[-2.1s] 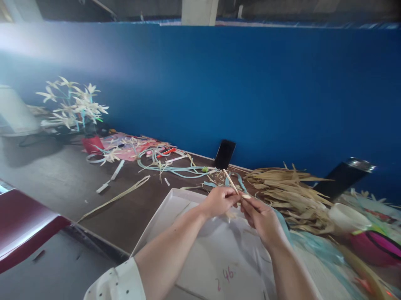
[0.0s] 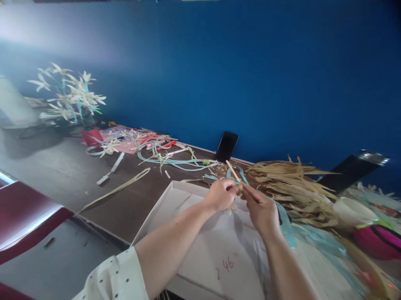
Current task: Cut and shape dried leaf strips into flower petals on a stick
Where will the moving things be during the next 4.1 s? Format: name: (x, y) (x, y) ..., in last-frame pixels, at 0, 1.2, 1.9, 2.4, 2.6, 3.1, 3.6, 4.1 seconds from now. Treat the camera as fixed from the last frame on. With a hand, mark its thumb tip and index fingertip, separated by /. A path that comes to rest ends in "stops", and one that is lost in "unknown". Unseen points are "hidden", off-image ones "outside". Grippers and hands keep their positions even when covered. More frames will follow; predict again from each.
thin pale stick: (234, 173) (244, 172) (264, 173) (232, 174) (260, 175) (260, 173) (256, 173) (300, 178)
left hand: (238, 188)/(237, 195) (233, 185)/(235, 191) (234, 184)/(235, 191) (236, 188)/(235, 195) (236, 185)/(237, 193) (244, 195)/(244, 202) (245, 193)/(242, 196) (227, 199)/(227, 202)
right hand: (245, 190)/(242, 183) (250, 190)/(247, 179) (265, 188)/(264, 180) (241, 190)/(240, 184) (259, 188)/(260, 182) (250, 189)/(250, 183) (248, 190)/(248, 185) (278, 189)/(279, 186)

